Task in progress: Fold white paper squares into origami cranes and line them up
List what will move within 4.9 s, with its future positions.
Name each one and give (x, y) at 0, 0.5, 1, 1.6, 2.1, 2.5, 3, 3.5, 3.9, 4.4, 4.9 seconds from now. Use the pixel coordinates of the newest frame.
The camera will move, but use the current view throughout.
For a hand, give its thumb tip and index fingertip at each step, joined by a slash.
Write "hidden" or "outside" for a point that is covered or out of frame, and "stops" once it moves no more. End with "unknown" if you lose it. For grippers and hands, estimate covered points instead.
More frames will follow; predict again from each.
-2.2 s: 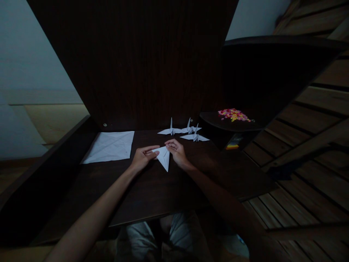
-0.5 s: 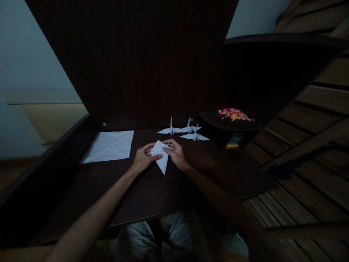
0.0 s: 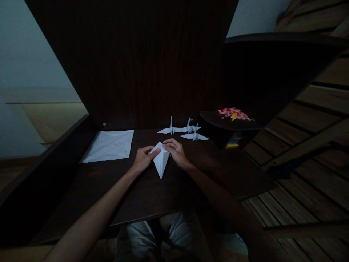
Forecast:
partly folded white origami paper: (160, 158) (159, 155) (156, 152) (160, 160) (156, 155) (154, 158) (157, 155) (159, 150) stops
left hand: (161, 150)/(160, 152) (158, 148)/(156, 149) (153, 145)/(152, 146) (159, 152)/(158, 153) (154, 146)/(152, 148) (157, 150)/(155, 151) (153, 151)/(154, 150) (150, 150)/(151, 148) (154, 147)/(152, 147) (154, 149)/(150, 150) (152, 150)/(148, 144)
right hand: (163, 146)/(164, 144) (165, 144)/(167, 151) (163, 150)/(164, 147) (164, 153)/(165, 156) (161, 152)/(163, 152) (159, 154)/(161, 156) (161, 151)/(162, 152) (166, 145)/(168, 148) (165, 145)/(167, 148) (164, 146)/(166, 149) (164, 149)/(164, 145)

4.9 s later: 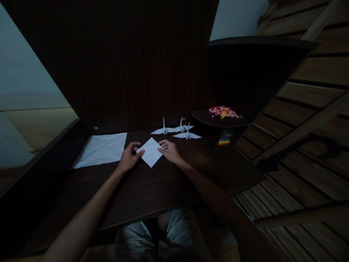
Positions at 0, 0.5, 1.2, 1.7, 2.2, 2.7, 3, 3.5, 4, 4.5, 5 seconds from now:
left hand: (145, 151)/(141, 145) (145, 157)/(146, 158) (146, 163)/(145, 159) (145, 162)/(145, 158) (143, 155)/(145, 156) (143, 156)/(145, 156) (142, 158)/(145, 156) (141, 159)/(145, 154) (144, 158)/(146, 156) stops
right hand: (158, 149)/(158, 145) (158, 154)/(155, 153) (157, 163)/(156, 154) (159, 157)/(156, 153) (160, 153)/(155, 149) (160, 153)/(155, 149) (156, 154)/(155, 149) (156, 155)/(154, 152) stops

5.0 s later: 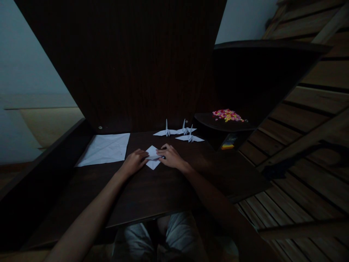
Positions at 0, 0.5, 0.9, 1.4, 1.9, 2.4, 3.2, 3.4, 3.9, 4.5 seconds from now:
left hand: (149, 159)/(150, 157) (145, 160)/(149, 152) (147, 156)/(149, 150) (146, 151)/(145, 146) (146, 151)/(144, 149) (146, 150)/(143, 148) (150, 157)/(152, 154) (151, 158)/(153, 155) (151, 158)/(153, 154) (148, 158)/(152, 151)
right hand: (158, 159)/(155, 156) (160, 158)/(156, 150) (159, 154)/(156, 149) (160, 148)/(158, 145) (158, 153)/(153, 152) (154, 154)/(153, 154) (153, 155)/(152, 153) (153, 154)/(152, 152) (154, 153)/(153, 148) (155, 144)/(150, 142)

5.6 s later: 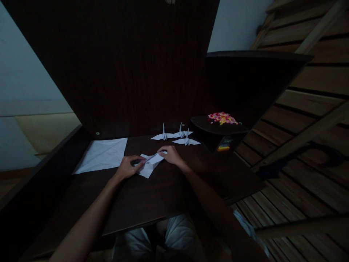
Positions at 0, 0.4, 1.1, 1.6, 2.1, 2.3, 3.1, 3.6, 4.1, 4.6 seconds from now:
partly folded white origami paper: (150, 164) (151, 164) (151, 162) (151, 159) (151, 159) (151, 160) (154, 159) (152, 149) (150, 157) (153, 165)
left hand: (146, 162)/(145, 161) (146, 164)/(147, 164) (150, 165)/(150, 161) (151, 167)/(154, 159) (151, 168)/(147, 158) (151, 168)/(146, 158) (156, 168)/(153, 158) (145, 160)/(149, 154) (143, 152)/(144, 151) (148, 168)/(150, 165)
right hand: (160, 153)/(157, 153) (160, 154)/(158, 154) (161, 161)/(159, 159) (151, 171)/(152, 158) (163, 169)/(165, 156) (164, 167)/(166, 156) (162, 148)/(161, 152) (171, 142)/(164, 139) (158, 156)/(158, 146) (158, 163)/(155, 162)

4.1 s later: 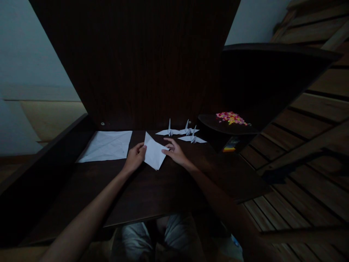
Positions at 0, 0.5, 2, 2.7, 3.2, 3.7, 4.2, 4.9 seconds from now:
partly folded white origami paper: (154, 152) (156, 160) (157, 159) (155, 155) (158, 153) (160, 155) (160, 155) (155, 153)
left hand: (148, 146)/(148, 145) (152, 163)/(154, 160) (151, 156)/(152, 149) (150, 154)/(150, 149) (149, 160)/(151, 148) (151, 163)/(156, 157) (154, 165)/(156, 161) (154, 162)/(155, 159)
right hand: (162, 151)/(163, 142) (162, 158)/(159, 157) (160, 157)/(158, 148) (153, 169)/(153, 162) (152, 169)/(153, 161) (162, 172)/(160, 164) (162, 171)/(159, 159) (157, 166)/(154, 156)

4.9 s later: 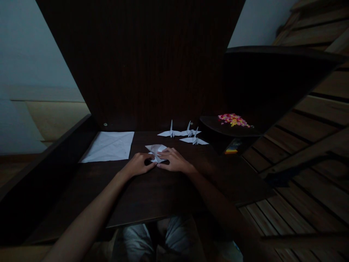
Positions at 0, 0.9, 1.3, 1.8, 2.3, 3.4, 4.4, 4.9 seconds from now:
left hand: (156, 163)/(157, 160) (158, 161)/(156, 152) (156, 157)/(155, 152) (156, 155)/(155, 154) (156, 156)/(155, 152) (156, 161)/(150, 145) (153, 158)/(152, 146) (153, 157)/(153, 148)
right hand: (158, 167)/(155, 157) (158, 161)/(155, 156) (159, 159)/(155, 150) (159, 164)/(157, 149) (160, 161)/(157, 148) (159, 161)/(157, 149) (152, 173)/(154, 162) (157, 172)/(164, 160)

